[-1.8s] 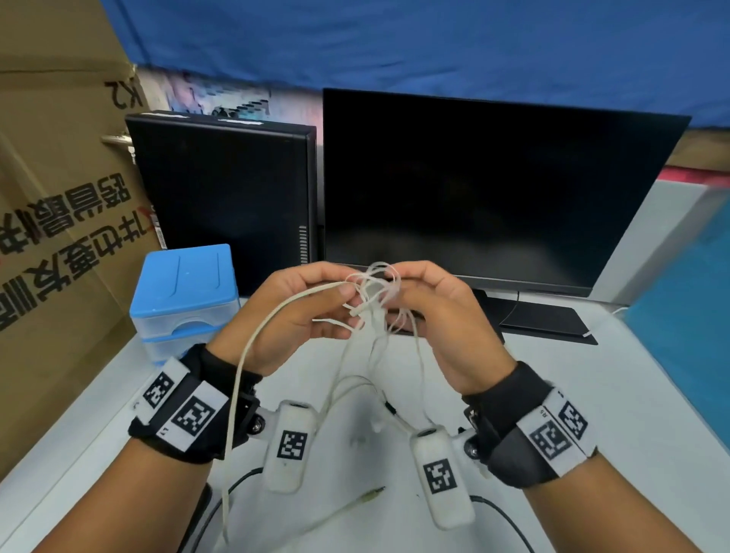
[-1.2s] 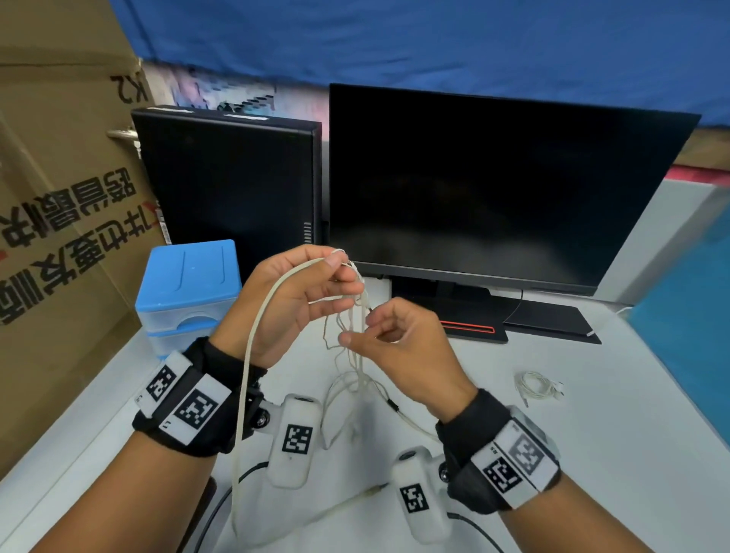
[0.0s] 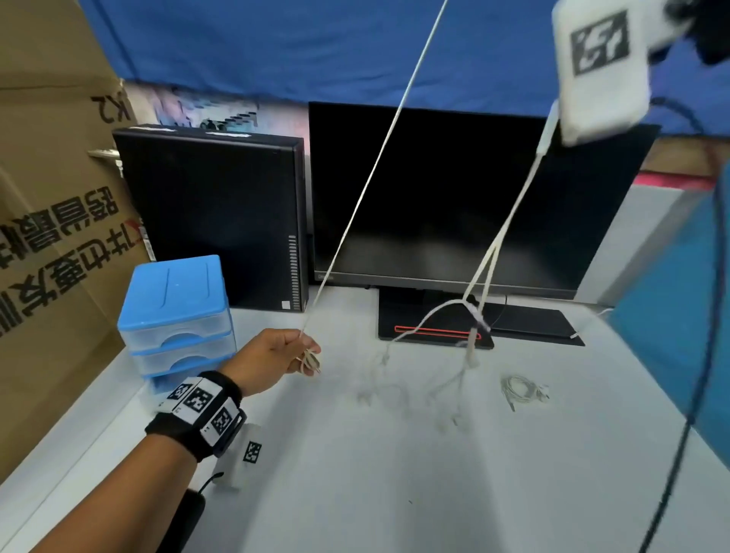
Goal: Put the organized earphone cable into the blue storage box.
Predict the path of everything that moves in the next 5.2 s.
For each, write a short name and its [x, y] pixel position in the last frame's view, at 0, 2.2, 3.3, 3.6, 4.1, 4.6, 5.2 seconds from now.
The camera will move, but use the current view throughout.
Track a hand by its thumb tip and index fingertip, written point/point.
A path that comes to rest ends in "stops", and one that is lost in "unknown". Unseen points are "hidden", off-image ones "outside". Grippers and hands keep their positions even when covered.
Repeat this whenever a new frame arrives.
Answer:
white earphone cable: hidden [317, 398] [301, 405] [311, 337] [347, 248] [350, 190] [313, 213]
off-white earphone cable with black splitter: hidden [367, 374] [334, 414] [331, 374] [354, 341] [319, 341] [292, 355]

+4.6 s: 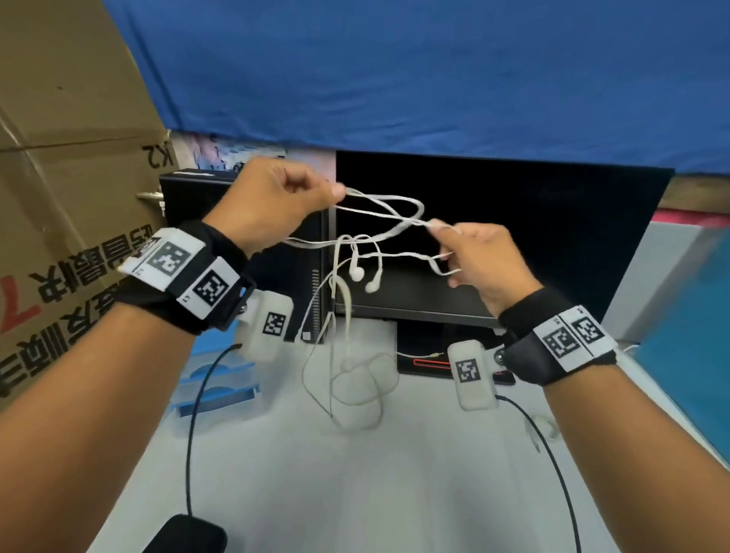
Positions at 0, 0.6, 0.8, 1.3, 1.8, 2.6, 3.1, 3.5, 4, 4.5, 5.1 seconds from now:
white earphone cable: [376, 234] [342, 255] [349, 254] [357, 288] [326, 277] [327, 240] [333, 225] [340, 250] [377, 284] [319, 223] [350, 224]
off-white earphone cable with black splitter: [348, 379] [321, 391] [328, 399] [364, 377] [382, 379] [341, 472] stops
left hand: [345, 186]/[339, 199] [350, 171]/[343, 191] [352, 150]/[344, 171] [340, 238]/[334, 255] [336, 212]/[339, 233] [313, 75]/[321, 113] unknown
right hand: [428, 224]/[440, 256] [337, 309]/[354, 326] [331, 309]/[341, 303] [368, 259]/[364, 279] [370, 348]/[366, 333] [321, 203]/[341, 173] [378, 305]/[385, 326] [388, 283]/[387, 305] [392, 261]/[389, 283] [433, 309]/[422, 316] [341, 286]/[343, 271]

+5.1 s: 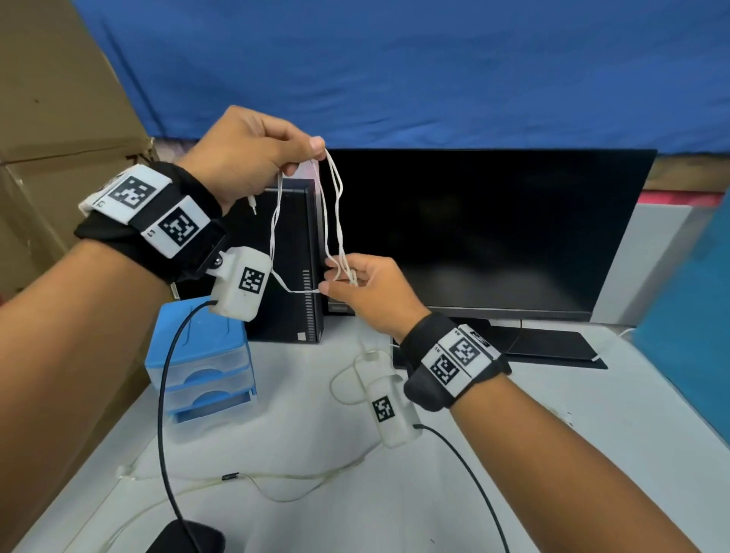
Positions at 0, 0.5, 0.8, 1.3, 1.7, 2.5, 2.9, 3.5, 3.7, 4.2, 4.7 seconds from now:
white earphone cable: [331, 222] [328, 199] [332, 205] [338, 224] [333, 223] [337, 283] [316, 330] [334, 337] [335, 347] [353, 337] [353, 335]
left hand: [325, 136]/[324, 153] [290, 138]/[286, 157] [293, 142]/[288, 160] [296, 155]/[293, 170] [282, 143]/[277, 160] [297, 237]/[301, 253] [328, 293]/[329, 296] [337, 331]/[341, 338] [341, 342]/[342, 349] [331, 337]/[335, 342] [351, 324]/[353, 332]
right hand: [326, 284]/[327, 269] [400, 256]/[383, 251] [396, 271]/[396, 278] [398, 292]/[395, 289] [402, 300]/[403, 306] [371, 335]/[373, 344] [366, 342]/[366, 352] [340, 337]/[342, 335] [349, 342]/[347, 349] [390, 318]/[386, 316] [354, 333]/[353, 346]

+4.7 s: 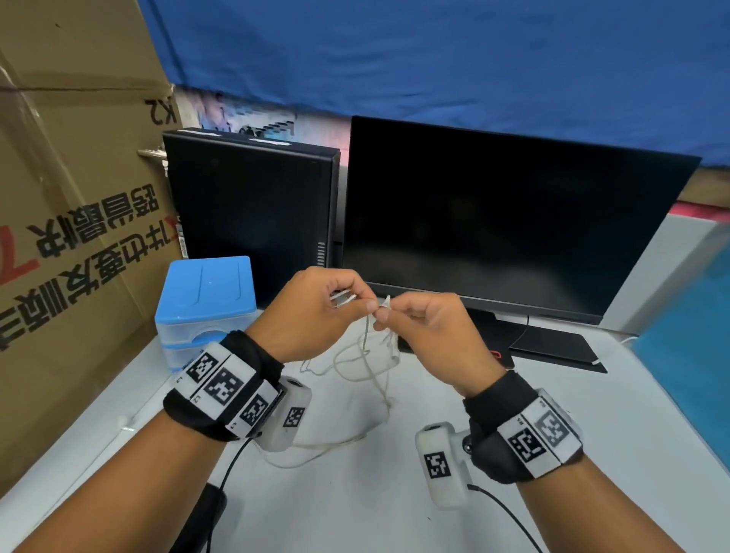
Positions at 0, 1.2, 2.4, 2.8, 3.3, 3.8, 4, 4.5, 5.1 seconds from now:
white earphone cable: [376, 310] [419, 308] [409, 300] [409, 324] [419, 363] [426, 371] [428, 380] [429, 386] [427, 387]
left hand: [376, 299]/[378, 307] [414, 263]/[398, 286] [413, 293]/[403, 309] [414, 317]/[413, 328] [420, 354]/[425, 374] [436, 362]/[435, 377] [436, 367]/[440, 384] [435, 379]/[436, 385] [441, 379]/[440, 394]
right hand: [378, 308]/[375, 321] [424, 330]/[409, 332] [427, 302]/[426, 299] [434, 326]/[431, 326] [445, 370]/[443, 375] [448, 373]/[444, 375] [450, 383]/[446, 386] [446, 389]/[442, 392] [444, 393]/[453, 400]

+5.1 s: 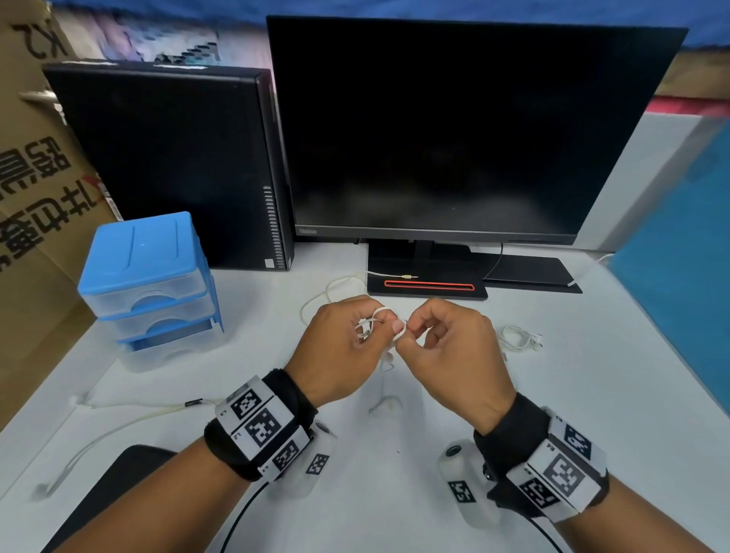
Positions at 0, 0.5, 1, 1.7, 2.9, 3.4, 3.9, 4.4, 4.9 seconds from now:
white earphone cable: [382, 328] [388, 328] [388, 325] [384, 320] [372, 299] [381, 314] [386, 322] [387, 316] [372, 320]
left hand: [396, 318]/[396, 334] [398, 317]/[399, 334] [395, 324]/[401, 327] [392, 320]/[395, 324] [361, 297]/[362, 299] [376, 312]/[386, 309] [389, 315]/[394, 313] [386, 301]/[391, 311] [367, 296]/[357, 306]
right hand: [402, 332]/[409, 338] [402, 330]/[414, 339] [402, 333]/[411, 340] [410, 336]/[406, 331] [410, 322]/[405, 319] [391, 320]/[395, 320] [405, 318]/[402, 327] [398, 311]/[400, 308] [400, 316]/[412, 319]

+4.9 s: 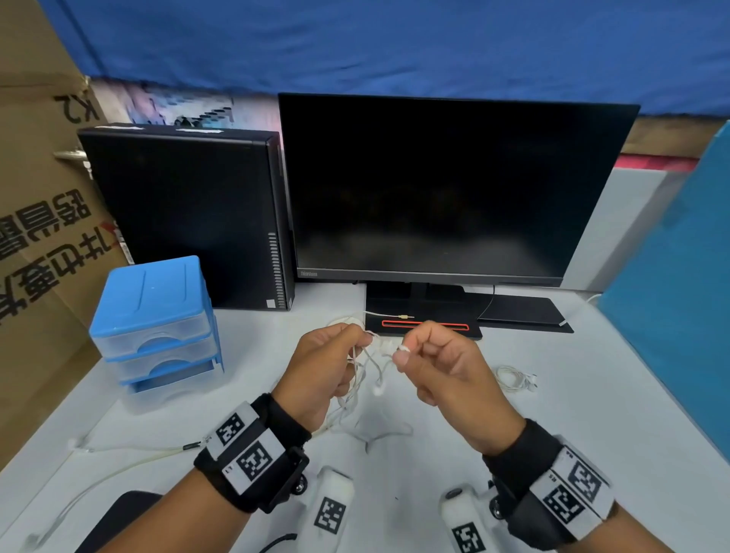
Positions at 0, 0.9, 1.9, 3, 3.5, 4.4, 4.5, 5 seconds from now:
white earphone cable: [370, 363] [376, 336] [347, 337] [370, 367] [372, 358] [361, 331] [364, 322] [360, 295]
left hand: [364, 339]/[355, 349] [349, 308]/[352, 381] [317, 274]/[368, 291] [381, 345]/[355, 353] [379, 349]/[354, 355] [391, 287]/[385, 315] [380, 276]/[369, 308] [337, 241]/[326, 266]
right hand: [395, 359]/[406, 362] [416, 336]/[412, 367] [363, 356]/[367, 324] [393, 365]/[392, 368] [395, 353]/[394, 357] [383, 313]/[376, 291] [376, 313]/[375, 313] [394, 359]/[407, 378]

